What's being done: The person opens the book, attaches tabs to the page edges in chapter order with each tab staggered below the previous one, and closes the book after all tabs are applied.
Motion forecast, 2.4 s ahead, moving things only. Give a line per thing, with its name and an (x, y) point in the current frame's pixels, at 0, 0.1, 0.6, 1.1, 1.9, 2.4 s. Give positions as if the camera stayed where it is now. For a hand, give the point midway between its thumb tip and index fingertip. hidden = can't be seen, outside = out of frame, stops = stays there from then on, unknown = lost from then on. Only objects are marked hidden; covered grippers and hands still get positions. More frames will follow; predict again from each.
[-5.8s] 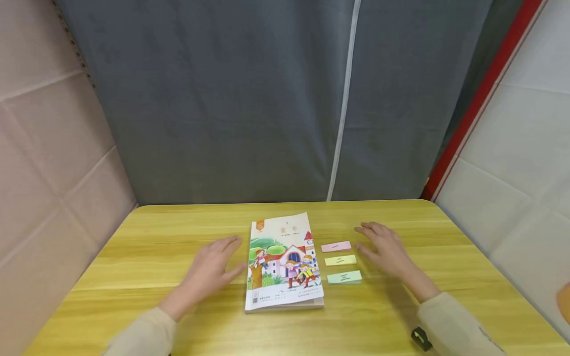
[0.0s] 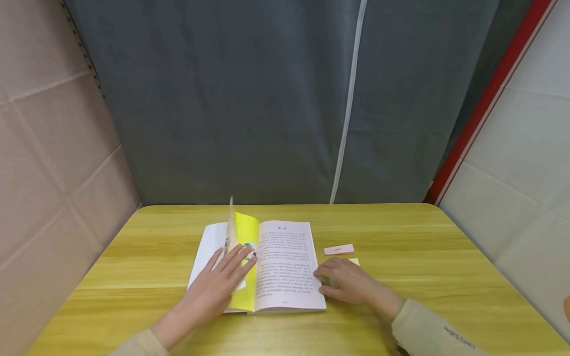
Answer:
left hand: (240, 274) (237, 274) (251, 289) (270, 296) (264, 295) (261, 294)

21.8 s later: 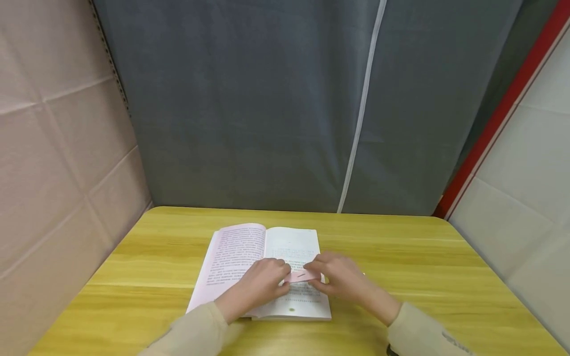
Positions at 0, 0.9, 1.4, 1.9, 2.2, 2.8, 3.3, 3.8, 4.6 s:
pink sticky tab pad: (301, 276) (287, 288) (289, 290) (289, 291) (290, 291) (289, 293) (287, 296) (276, 314) (265, 329)
single pink labeled tab: hidden hidden hidden hidden hidden (292, 292) (292, 291) (302, 273) (309, 265)
left hand: (284, 284) (269, 297) (272, 299) (274, 298) (274, 298) (274, 299) (272, 300) (258, 320) (245, 336)
right hand: (308, 279) (299, 294) (301, 292) (303, 293) (303, 293) (302, 295) (305, 294) (317, 278) (323, 270)

